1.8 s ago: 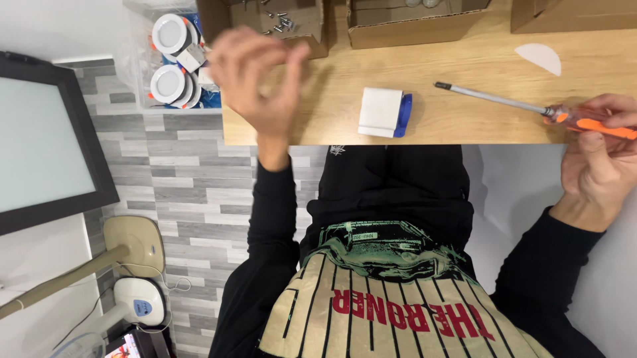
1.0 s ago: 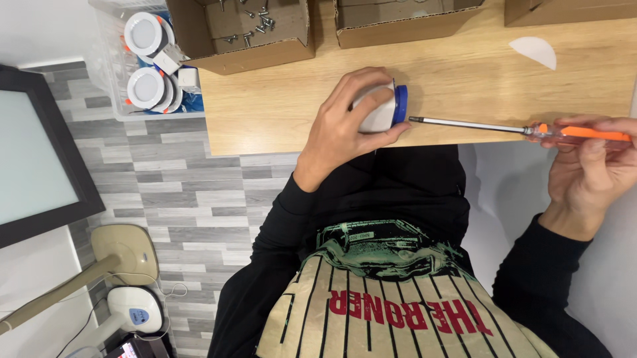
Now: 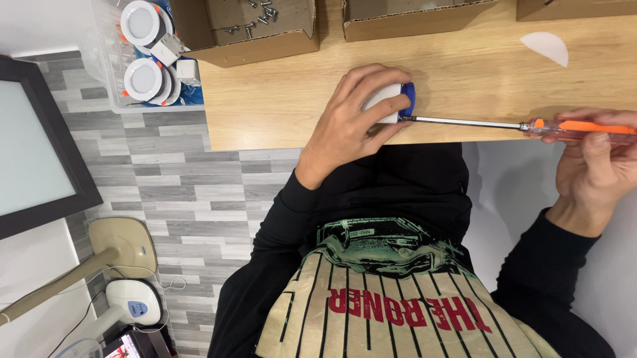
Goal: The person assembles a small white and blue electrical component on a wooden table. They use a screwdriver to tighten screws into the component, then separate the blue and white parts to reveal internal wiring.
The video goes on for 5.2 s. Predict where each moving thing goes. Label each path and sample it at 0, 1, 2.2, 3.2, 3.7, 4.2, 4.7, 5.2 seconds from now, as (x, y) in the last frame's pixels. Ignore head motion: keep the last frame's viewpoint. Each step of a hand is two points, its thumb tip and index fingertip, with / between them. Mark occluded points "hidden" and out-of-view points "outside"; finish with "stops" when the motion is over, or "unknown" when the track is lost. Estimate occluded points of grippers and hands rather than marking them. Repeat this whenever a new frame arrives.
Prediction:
orange-handled screwdriver: (524, 126) (517, 128) (509, 134) (512, 131) (509, 133) (511, 133) stops
left hand: (415, 119)/(406, 104) (415, 118)/(415, 104) (415, 120)/(415, 104) (414, 121)/(418, 104) stops
right hand: (596, 131)/(598, 122) (552, 146)/(577, 136) (569, 120)/(555, 130) (555, 136)/(569, 128) (565, 125)/(556, 123) (571, 119)/(549, 125) (554, 141)/(572, 135) (553, 141)/(566, 134)

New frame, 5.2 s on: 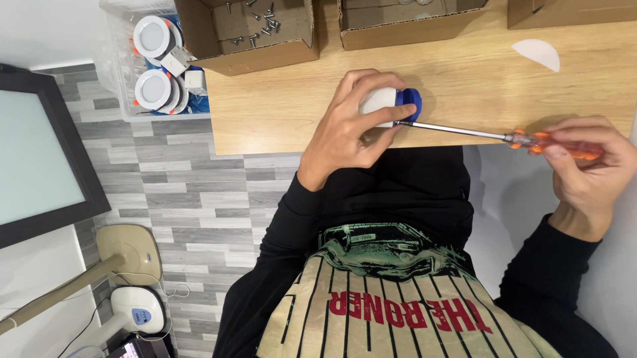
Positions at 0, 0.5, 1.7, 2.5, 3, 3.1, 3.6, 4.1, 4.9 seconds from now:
orange-handled screwdriver: (509, 138) (506, 138) (516, 135) (532, 131) (539, 125) (541, 128) (530, 139) (518, 144) (509, 149)
white socket base: (379, 106) (378, 105) (377, 105) (377, 107) (377, 107) (377, 109) (379, 121) stops
blue socket cover with black insert: (410, 105) (409, 104) (405, 102) (406, 108) (406, 108) (403, 109) (403, 115) (404, 119) (407, 119)
small metal screw: (396, 123) (396, 123) (402, 119) (304, 12) hidden hidden hidden hidden hidden
left hand: (401, 123)/(414, 110) (394, 122)/(412, 110) (406, 119)/(408, 105) (302, 23)/(297, 21) (390, 115)/(372, 78) (407, 131)/(386, 77) (410, 141)/(398, 108) (405, 142)/(402, 124) (403, 139)/(410, 121)
right hand: (546, 143)/(558, 136) (555, 133)/(551, 133) (567, 147)/(566, 133) (584, 145)/(582, 131) (585, 146)/(598, 133) (598, 148)/(607, 135) (603, 146)/(599, 139) (589, 152)/(587, 142) (577, 145)/(558, 155)

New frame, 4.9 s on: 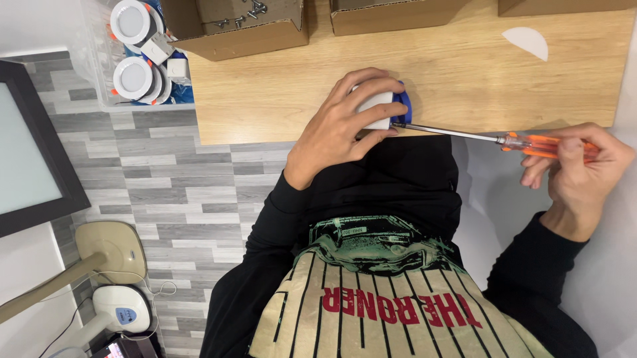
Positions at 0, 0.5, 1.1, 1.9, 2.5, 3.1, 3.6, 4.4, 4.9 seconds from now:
right hand: (568, 135)/(549, 146) (538, 144)/(545, 134) (558, 126)/(538, 129) (550, 130)/(546, 127) (563, 131)/(544, 126) (531, 151)/(557, 138) (541, 145)/(549, 135) (539, 143)/(548, 131) (558, 132)/(541, 125)

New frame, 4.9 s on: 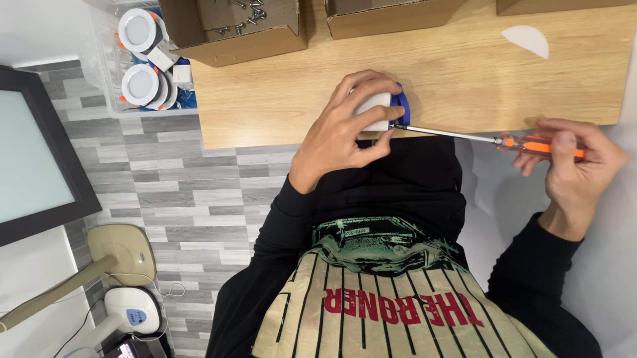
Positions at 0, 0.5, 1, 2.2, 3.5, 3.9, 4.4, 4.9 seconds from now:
orange-handled screwdriver: (498, 140) (501, 134) (499, 134) (524, 132) (473, 73) (472, 66) (478, 78) (489, 89)
white socket base: (374, 111) (374, 110) (373, 111) (372, 104) (378, 108) (382, 118) (391, 109) (391, 109)
blue socket cover with black insert: (400, 106) (401, 106) (400, 106) (394, 99) (403, 102) (396, 102) (416, 115) (503, 123)
small metal screw: (392, 125) (392, 125) (392, 125) (405, 118) hidden hidden hidden hidden
left hand: (391, 127)/(400, 116) (389, 126)/(400, 116) (387, 126)/(400, 115) (405, 118)/(403, 114) (418, 128)/(412, 78) (410, 129)/(420, 85) (426, 148)/(420, 106) (498, 170)/(517, 121)
right hand: (558, 129)/(542, 123) (535, 149)/(559, 135) (544, 139)/(560, 128) (584, 147)/(582, 138) (507, 95)/(518, 86) (504, 94)/(513, 83) (479, 104)/(485, 86) (525, 81)/(528, 78)

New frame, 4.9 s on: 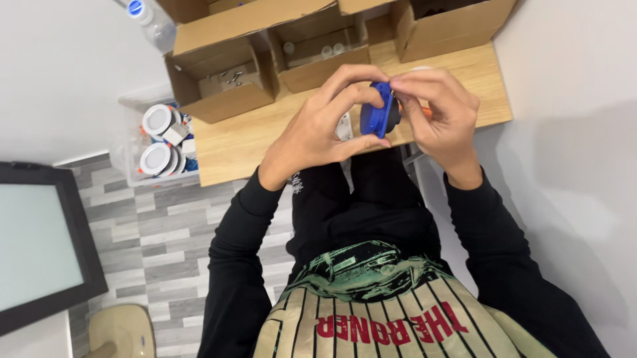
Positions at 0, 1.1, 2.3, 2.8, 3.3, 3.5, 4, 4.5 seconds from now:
orange-handled screwdriver: (423, 111) (423, 111) (474, 2) outside outside outside outside outside
blue socket cover with black insert: (379, 109) (138, 5) outside outside outside outside outside outside
left hand: (392, 144)/(384, 106) (75, 76)/(76, 27) outside outside outside outside outside outside
right hand: (396, 88)/(393, 84) outside (476, 25)/(463, 14) outside outside outside outside outside

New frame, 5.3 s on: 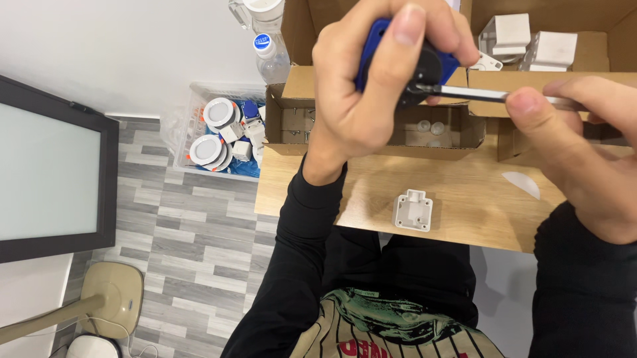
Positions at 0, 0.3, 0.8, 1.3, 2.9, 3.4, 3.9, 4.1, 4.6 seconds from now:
orange-handled screwdriver: (513, 97) (486, 93) (524, 99) (486, 109) (577, 48) (635, 68) outside (628, 98) (582, 113)
blue socket cover with black insert: (408, 62) (402, 58) (384, 72) (396, 72) (299, 12) (373, 11) (408, 20) (471, 29) (515, 45)
left hand: (411, 16)/(447, 45) (407, 12)/(440, 44) (403, 35)/(430, 46) (376, 24)/(424, 39) (261, 30)/outside (392, 66)/outside (444, 72)/outside (502, 80)/outside (505, 104)/outside
right hand: (518, 95)/(539, 102) (512, 88)/(496, 89) (560, 100)/(525, 84) (536, 103)/(503, 100) (594, 60)/(584, 23) unknown

